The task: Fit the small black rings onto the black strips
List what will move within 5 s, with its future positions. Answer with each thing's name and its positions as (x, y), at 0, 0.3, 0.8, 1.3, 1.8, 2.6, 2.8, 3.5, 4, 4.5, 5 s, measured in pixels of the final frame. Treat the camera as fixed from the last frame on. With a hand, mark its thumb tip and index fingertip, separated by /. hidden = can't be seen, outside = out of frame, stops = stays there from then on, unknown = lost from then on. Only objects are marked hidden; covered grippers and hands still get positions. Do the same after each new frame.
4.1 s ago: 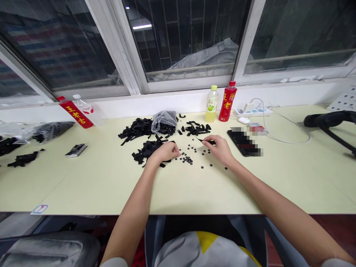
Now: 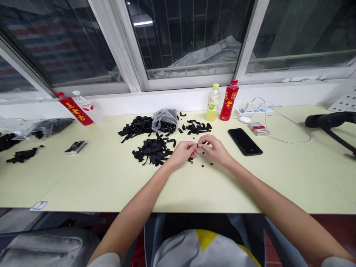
black fabric strip: (197, 145) (197, 146) (198, 146) (198, 146) (199, 142) (175, 139) hidden hidden hidden hidden hidden
black fabric strip: hidden hidden hidden hidden hidden hidden hidden hidden (187, 128) (195, 147) (195, 149)
left hand: (203, 146)/(197, 154) (205, 145)/(199, 152) (203, 144)/(196, 152) (204, 144)/(196, 152) (201, 140)/(196, 148) (180, 137)/(179, 140) (162, 137)/(162, 136) (185, 131)/(186, 133) (185, 130)/(186, 133) (195, 139)/(196, 142) (198, 143)/(197, 146)
right hand: (197, 145)/(199, 147) (195, 145)/(198, 146) (194, 144)/(197, 150) (194, 144)/(196, 149) (206, 133)/(204, 141) (200, 141)/(203, 144) (203, 145)/(204, 147) (202, 143)/(201, 147) (202, 140)/(200, 144) (191, 144)/(197, 149) (188, 150)/(192, 149)

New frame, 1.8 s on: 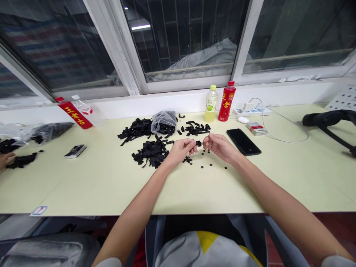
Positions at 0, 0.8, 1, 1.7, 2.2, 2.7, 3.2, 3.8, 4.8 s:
black fabric strip: (198, 143) (174, 141) hidden hidden hidden hidden hidden hidden hidden
black fabric strip: hidden hidden hidden hidden (187, 129) (195, 148) (194, 150) (198, 145) (201, 139)
left hand: (201, 141)/(196, 149) (180, 139)/(179, 142) (162, 139)/(162, 138) (184, 132)/(186, 134) (184, 132)/(186, 134) (195, 140)/(196, 143) (197, 144)/(197, 147) (197, 146)/(195, 149) (187, 148)/(186, 151)
right hand: (204, 134)/(203, 142) (199, 142)/(203, 145) (203, 146)/(203, 148) (202, 144)/(201, 148) (201, 141)/(199, 145) (190, 145)/(196, 150) (187, 151)/(192, 151) (194, 145)/(197, 148) (201, 137)/(204, 142)

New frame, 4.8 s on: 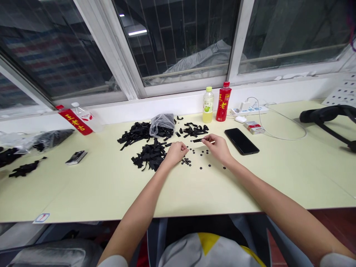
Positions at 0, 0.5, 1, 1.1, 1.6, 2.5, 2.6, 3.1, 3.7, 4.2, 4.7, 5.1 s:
black fabric strip: (199, 140) (196, 144) (198, 147) (198, 147) (198, 149) (194, 144) (190, 142) (186, 142) (187, 144) (195, 149) (196, 150) (194, 153)
small black ring: hidden (186, 141) (194, 148) (194, 148) (196, 150) hidden hidden hidden hidden hidden hidden hidden
left hand: (187, 150)/(186, 152) (186, 141)/(185, 145) (198, 147)/(197, 155) (198, 147)/(197, 155) (203, 153)/(198, 158) (197, 145)/(197, 150) (193, 141)/(193, 146) (189, 141)/(189, 144) (191, 145)/(189, 149) (197, 149)/(194, 155) (201, 146)/(196, 155) (200, 148)/(195, 158)
right hand: (199, 138)/(203, 143) (194, 143)/(199, 146) (192, 149)/(197, 151) (192, 149)/(198, 151) (194, 151)/(199, 151) (194, 147)/(200, 150) (195, 147)/(200, 149) (191, 161)/(190, 165) (192, 162)/(191, 165) (193, 147)/(197, 149) (190, 147)/(196, 148) (191, 150)/(190, 152)

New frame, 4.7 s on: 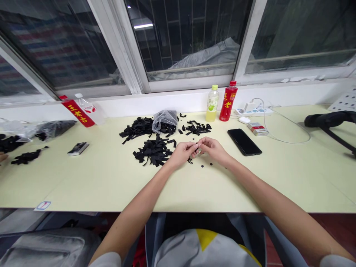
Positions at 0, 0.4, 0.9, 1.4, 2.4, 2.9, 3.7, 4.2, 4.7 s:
black fabric strip: hidden hidden hidden hidden hidden (198, 133) (192, 146) (200, 142) (196, 144)
left hand: (203, 144)/(197, 153) (201, 146)/(196, 156) (202, 147)/(197, 156) (199, 144)/(194, 151) (176, 142)/(175, 143) (176, 137)/(178, 135) (192, 140)/(194, 146) (194, 142)/(194, 146) (187, 162)/(181, 160)
right hand: (192, 145)/(198, 146) (193, 148)/(192, 149) (192, 149)/(192, 150) (195, 142)/(195, 143) (196, 142)/(195, 143) (198, 134)/(197, 138) (190, 150)/(196, 148) (193, 143)/(197, 146) (196, 143)/(196, 144)

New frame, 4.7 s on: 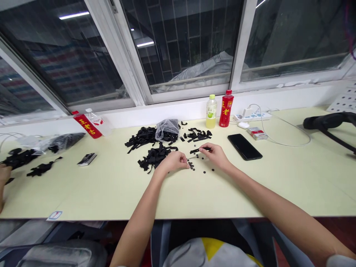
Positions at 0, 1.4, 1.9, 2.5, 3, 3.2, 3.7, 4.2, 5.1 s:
left hand: (190, 168)/(184, 167) (203, 150)/(198, 162) (204, 155)/(197, 164) (203, 155)/(201, 161) (203, 156)/(202, 159) (201, 156)/(200, 160) (203, 155)/(197, 162) (206, 157)/(200, 161) (204, 157)/(200, 158)
right hand: (198, 149)/(199, 151) (193, 156)/(199, 158) (195, 155)/(199, 156) (195, 152)/(200, 153) (196, 149)/(201, 152) (196, 150)/(201, 152) (197, 155)/(201, 156) (197, 157)/(201, 158) (197, 152)/(200, 151)

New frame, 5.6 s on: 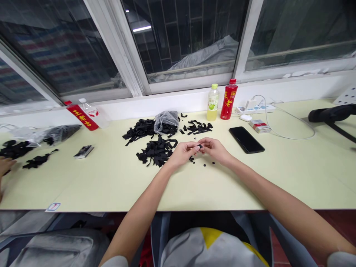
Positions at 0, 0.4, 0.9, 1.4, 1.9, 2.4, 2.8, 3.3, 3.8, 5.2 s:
black fabric strip: (200, 146) (190, 140) (191, 142) (195, 144) (197, 147) (197, 149) (197, 149) (196, 147) (196, 147) hidden
left hand: (204, 147)/(201, 151) (194, 139)/(192, 142) (194, 143)/(191, 148) (194, 146)/(195, 150) (199, 147)/(199, 153) (200, 143)/(200, 151) (200, 143)/(202, 150) (199, 142)/(198, 148) (202, 146)/(198, 150) (186, 140)/(189, 139)
right hand: (194, 147)/(197, 145) (193, 157)/(193, 159) (194, 158)/(194, 161) (194, 146)/(198, 148) (192, 146)/(198, 146) (195, 145)/(196, 145) (195, 145)/(198, 146) (195, 143)/(198, 144) (193, 146)/(197, 148) (205, 137)/(202, 139)

